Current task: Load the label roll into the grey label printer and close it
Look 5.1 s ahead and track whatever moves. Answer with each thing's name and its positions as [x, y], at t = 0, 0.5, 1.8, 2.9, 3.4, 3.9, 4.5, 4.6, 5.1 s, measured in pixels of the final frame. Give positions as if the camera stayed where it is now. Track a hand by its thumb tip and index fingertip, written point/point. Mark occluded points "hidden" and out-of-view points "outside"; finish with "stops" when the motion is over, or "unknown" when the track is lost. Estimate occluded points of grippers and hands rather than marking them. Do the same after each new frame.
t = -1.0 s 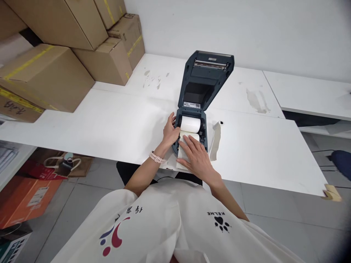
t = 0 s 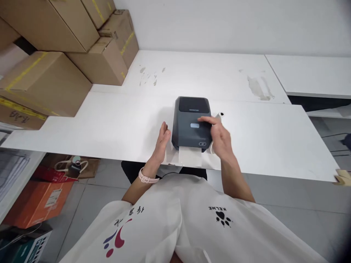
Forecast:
grey label printer: [192, 123] [192, 124] [192, 124] [192, 124] [192, 124] [194, 111] [194, 99] stops
large white label roll: [190, 119] [190, 119] [190, 119] [190, 119] [190, 119] [190, 119] [189, 118] [188, 119] [226, 97]
left hand: [169, 129]/[165, 121] [185, 134]/[177, 123] [179, 152]/[174, 165] [177, 134]/[171, 118] [169, 135]/[171, 124] [172, 114]/[173, 104] [177, 123]/[176, 115] stops
right hand: [215, 125]/[199, 120] [201, 137]/[213, 122] [197, 130]/[215, 112] [210, 135]/[213, 120] [208, 137]/[212, 121] [237, 94]/[245, 59] [184, 114]/[184, 106] [185, 126]/[182, 113] [220, 103]/[220, 80]

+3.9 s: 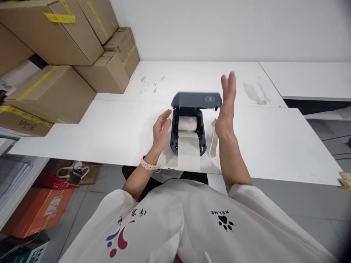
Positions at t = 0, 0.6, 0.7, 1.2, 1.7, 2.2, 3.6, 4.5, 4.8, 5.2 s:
grey label printer: [190, 117] [190, 106] [190, 106] [190, 106] [190, 106] [190, 106] [190, 106] [188, 112] [189, 128] [190, 128]
large white label roll: [188, 124] [186, 123] [186, 124] [220, 103] [215, 102] [211, 103] stops
small white label roll: [217, 121] [217, 121] [217, 121] [217, 121] [217, 121] [215, 121] [187, 130] stops
left hand: [170, 120]/[171, 111] [175, 128]/[175, 121] [175, 129]/[175, 122] [175, 129]/[174, 120] [174, 129]/[174, 120] [175, 129]/[173, 116] [182, 128]/[171, 117] [174, 144]/[166, 134] [177, 138]/[168, 131] [184, 143]/[174, 129]
right hand: [226, 101]/[233, 71] [182, 120]/[182, 112] [183, 131]/[181, 119] [215, 109]/[214, 88] [208, 104]/[213, 94] [214, 128]/[212, 117] [186, 155]/[178, 146] [238, 75]/[210, 76] [200, 139]/[196, 129] [200, 140]/[199, 128]

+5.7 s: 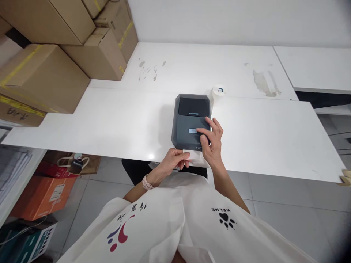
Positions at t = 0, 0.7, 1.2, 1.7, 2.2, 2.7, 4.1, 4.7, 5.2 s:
grey label printer: [191, 122] [194, 119] [195, 99] [194, 96] stops
small white label roll: [189, 122] [189, 122] [189, 122] [188, 123] [234, 117] [220, 117] stops
left hand: [193, 153]/[188, 164] [173, 136]/[177, 125] [182, 121]/[175, 108] [175, 122]/[176, 107] [176, 122]/[175, 107] [176, 122]/[174, 107] [179, 121]/[176, 106] [180, 119]/[176, 105] [184, 133]/[175, 120]
right hand: [203, 136]/[195, 130] [208, 144]/[216, 124] [232, 50]/[247, 18] [184, 121]/[186, 122] [231, 123]/[229, 113] [220, 105]/[227, 90] [186, 146]/[181, 136] [188, 144]/[183, 138] [225, 85]/[226, 68]

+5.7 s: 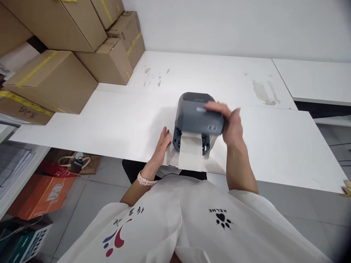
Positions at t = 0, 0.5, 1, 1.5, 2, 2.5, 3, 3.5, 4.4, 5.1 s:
grey label printer: [196, 122] [194, 125] [193, 125] [193, 125] [193, 126] [195, 115] [196, 102] stops
large white label roll: [192, 121] [192, 121] [192, 121] [192, 121] [192, 121] [192, 121] [192, 121] [194, 119] [218, 101] [218, 101]
small white label roll: [221, 122] [221, 122] [221, 122] [221, 122] [221, 122] [221, 122] [221, 122] [221, 122] [221, 122] [188, 126]
left hand: [169, 132]/[166, 125] [186, 137]/[177, 124] [178, 154]/[175, 153] [175, 145]/[173, 158] [173, 143]/[173, 130] [174, 119]/[174, 109] [179, 125]/[177, 119] stops
right hand: [239, 106]/[206, 107] [205, 140]/[198, 127] [205, 139]/[198, 130] [195, 141]/[193, 135] [203, 149]/[211, 132] [224, 110]/[237, 83] [209, 84]/[215, 63] [192, 128]/[185, 104] [223, 119]/[224, 106] [190, 126]/[184, 120]

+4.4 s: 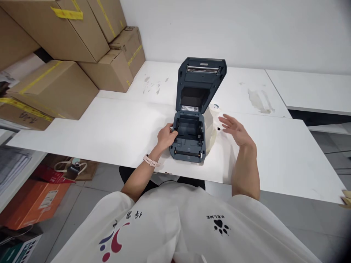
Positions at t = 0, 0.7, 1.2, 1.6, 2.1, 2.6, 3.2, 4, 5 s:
grey label printer: [192, 110] [192, 110] [192, 110] [192, 110] [192, 109] [189, 134] [188, 134] [190, 134] [192, 109]
small white label roll: [217, 130] [185, 133] stops
left hand: [174, 132]/[175, 126] [175, 132]/[175, 126] [181, 132]/[177, 125] [182, 132]/[176, 126] [185, 153]/[172, 137] [179, 140]/[170, 131] [173, 154]/[172, 158] [166, 145]/[170, 135] [178, 133]/[171, 113]
right hand: [219, 127]/[220, 114] [186, 133]/[181, 127] [187, 156]/[182, 150] [186, 160]/[180, 156] [232, 61]/[216, 53] [197, 145]/[191, 136] [199, 146]/[193, 138] [199, 155]/[204, 138] [190, 120]/[185, 120]

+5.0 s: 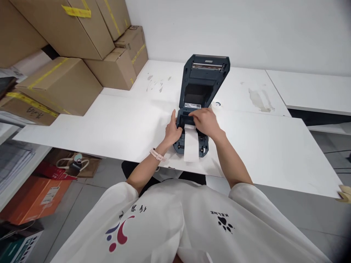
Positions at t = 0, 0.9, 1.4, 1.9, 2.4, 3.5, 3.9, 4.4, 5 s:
grey label printer: [196, 107] [196, 107] [196, 107] [196, 107] [196, 107] [195, 111] [193, 129] stops
large white label roll: [216, 106] [216, 106] [221, 108] [193, 121] [192, 125] [192, 125] hidden hidden hidden
small white label roll: [190, 128] [222, 130] stops
left hand: [182, 130]/[175, 110] [182, 128]/[175, 111] [180, 129]/[173, 111] [180, 130]/[173, 112] [180, 129]/[175, 113] [182, 143]/[175, 131] unknown
right hand: [193, 117]/[188, 117] [224, 131]/[220, 124] [215, 104]/[215, 103] [188, 130]/[188, 120] [185, 147]/[182, 136] [251, 75]/[213, 77] [203, 138]/[213, 121] [199, 140]/[204, 127] [191, 148]/[202, 126]

